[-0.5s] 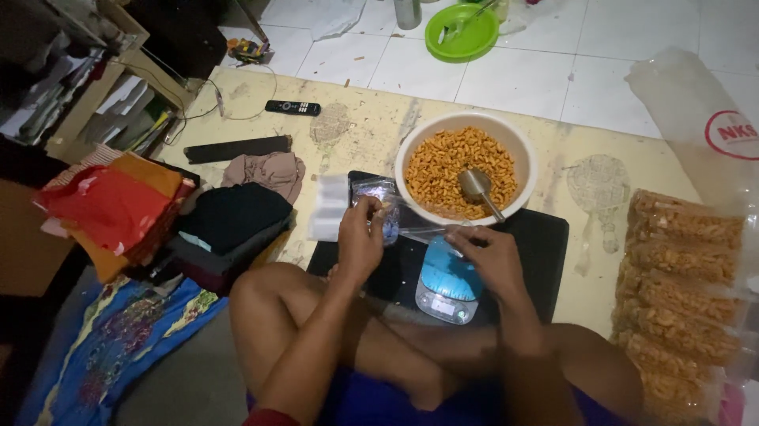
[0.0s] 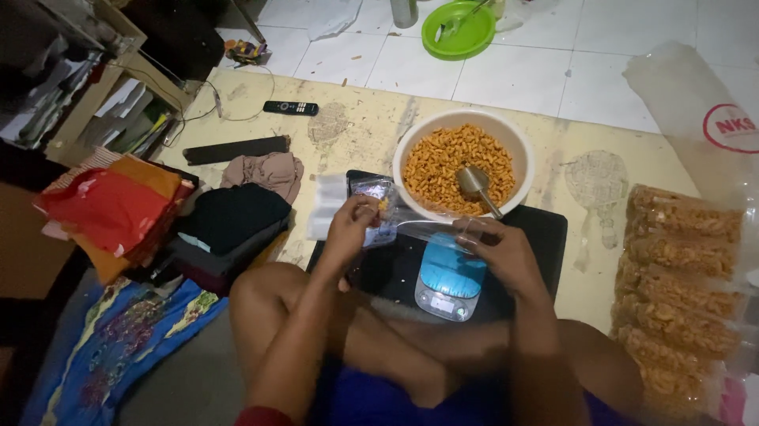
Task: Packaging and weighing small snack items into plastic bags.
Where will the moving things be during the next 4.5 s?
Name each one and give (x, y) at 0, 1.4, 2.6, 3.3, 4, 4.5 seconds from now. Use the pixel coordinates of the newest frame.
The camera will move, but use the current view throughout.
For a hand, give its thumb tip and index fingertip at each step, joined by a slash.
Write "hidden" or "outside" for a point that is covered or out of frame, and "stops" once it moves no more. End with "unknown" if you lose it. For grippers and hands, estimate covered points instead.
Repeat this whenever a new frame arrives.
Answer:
clear plastic bag: (420, 226) (418, 226) (419, 224) (433, 216) (432, 216) (437, 211)
left hand: (374, 213)/(376, 208) (375, 206)/(375, 204) (373, 207)/(373, 202) (380, 225)/(385, 212) (385, 220)/(391, 213) (388, 213)/(385, 209)
right hand: (459, 241)/(458, 227) (455, 250)/(453, 230) (458, 248)/(456, 225) (480, 226)/(458, 227) stops

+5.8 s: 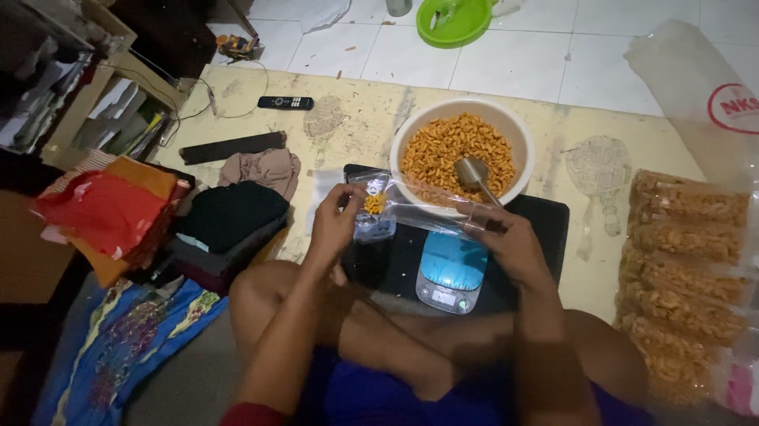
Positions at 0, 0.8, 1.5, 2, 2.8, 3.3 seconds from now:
clear plastic bag: (422, 207) (418, 214) (455, 231) (434, 198) (400, 174) (400, 159)
metal scoop: (474, 176) (474, 176) (474, 176) (462, 169) (494, 158) (493, 150)
left hand: (360, 195)/(362, 194) (364, 196)/(369, 191) (446, 256)/(455, 216) (439, 212)/(429, 171) (414, 177)/(406, 168) (419, 170)/(398, 142)
right hand: (465, 231)/(462, 211) (459, 237)/(454, 218) (464, 235)/(446, 238) (471, 197)/(468, 186) (501, 171)/(517, 161) (509, 140)/(520, 147)

